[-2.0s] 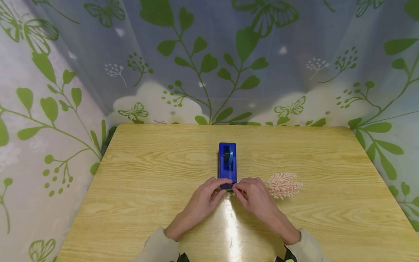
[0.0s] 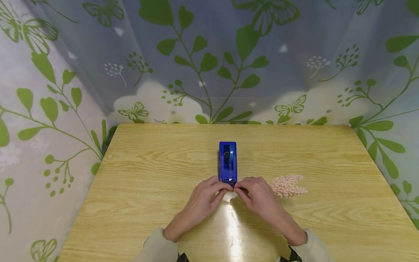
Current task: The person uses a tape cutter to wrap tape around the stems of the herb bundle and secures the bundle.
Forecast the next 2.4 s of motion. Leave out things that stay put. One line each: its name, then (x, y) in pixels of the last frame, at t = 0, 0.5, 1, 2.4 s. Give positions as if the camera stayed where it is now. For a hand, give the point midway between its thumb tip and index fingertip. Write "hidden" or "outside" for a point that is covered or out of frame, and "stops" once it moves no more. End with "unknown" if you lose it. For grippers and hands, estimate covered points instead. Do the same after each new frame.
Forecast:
pink dried herb bundle: (282, 187) (283, 190) (283, 193) (281, 196)

